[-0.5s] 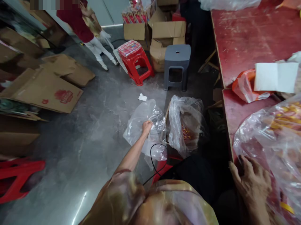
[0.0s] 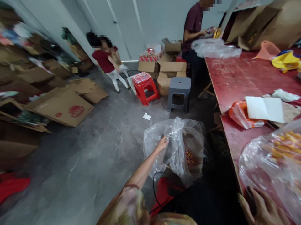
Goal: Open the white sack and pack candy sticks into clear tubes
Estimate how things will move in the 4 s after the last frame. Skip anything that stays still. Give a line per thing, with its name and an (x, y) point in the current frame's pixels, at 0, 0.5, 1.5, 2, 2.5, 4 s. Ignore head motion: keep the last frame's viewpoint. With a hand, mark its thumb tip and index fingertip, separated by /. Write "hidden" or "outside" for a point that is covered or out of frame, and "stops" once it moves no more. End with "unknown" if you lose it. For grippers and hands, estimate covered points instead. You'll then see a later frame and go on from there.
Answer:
left hand: (168, 141)/(169, 138) (160, 156)/(160, 150) unknown

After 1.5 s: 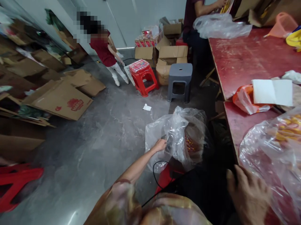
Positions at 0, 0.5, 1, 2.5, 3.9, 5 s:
clear plastic bag of candy sticks: (275, 147) (275, 147) (275, 147) (275, 147) outside outside
right hand: (225, 170)/(230, 164) (167, 143)/(166, 146) unknown

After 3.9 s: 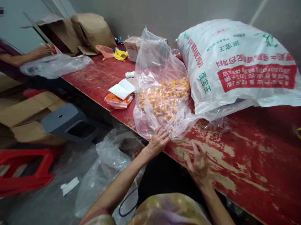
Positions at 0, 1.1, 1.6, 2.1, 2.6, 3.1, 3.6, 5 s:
left hand: (169, 137)/(171, 137) (164, 114)/(162, 103) unknown

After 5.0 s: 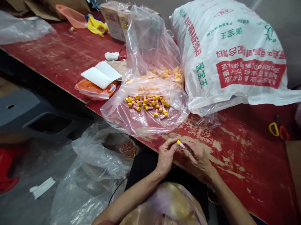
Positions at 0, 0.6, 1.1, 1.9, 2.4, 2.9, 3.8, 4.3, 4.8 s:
pink candy stick with yellow cap: (181, 144) (182, 149) (172, 150) (156, 152) hidden hidden hidden hidden hidden
clear plastic tube: (187, 149) (187, 152) (177, 154) (160, 158) hidden hidden hidden hidden hidden
pink candy stick with yellow cap: hidden hidden hidden hidden hidden hidden (177, 139) (180, 143) (188, 150)
clear plastic tube: hidden hidden hidden hidden hidden hidden (191, 144) (193, 148) (193, 153)
left hand: (179, 144)/(179, 140) (181, 152)/(185, 145) (172, 148)/(175, 141) (154, 149)/(155, 147) (117, 143)/(114, 143) (157, 113)/(156, 112) (176, 139)/(173, 137) (179, 143)/(176, 141) (184, 148)/(188, 146)
right hand: (187, 149)/(181, 143) (183, 150)/(181, 148) (201, 153)/(199, 154) (167, 160)/(166, 154) (209, 144)/(208, 141) (201, 120)/(204, 123) (196, 146)/(199, 139) (190, 149)/(194, 146) (188, 152)/(188, 148)

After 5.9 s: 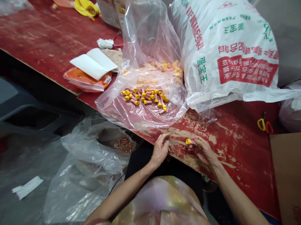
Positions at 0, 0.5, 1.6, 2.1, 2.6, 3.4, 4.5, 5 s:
pink candy stick with yellow cap: hidden hidden hidden hidden (185, 127) (195, 145) (161, 149) hidden
clear plastic tube: hidden hidden hidden hidden (191, 136) (199, 147) (165, 155) hidden
left hand: (169, 142)/(171, 135) (176, 152)/(181, 144) (117, 141)/(116, 139) (160, 111)/(163, 110) (186, 128)/(183, 123) (184, 141)/(187, 141) (158, 144)/(158, 141) (113, 142)/(112, 138)
right hand: (193, 139)/(191, 139) (190, 148)/(193, 150) (207, 136)/(206, 132) (206, 120)/(210, 123) (194, 141)/(190, 133) (195, 146)/(195, 148) unknown

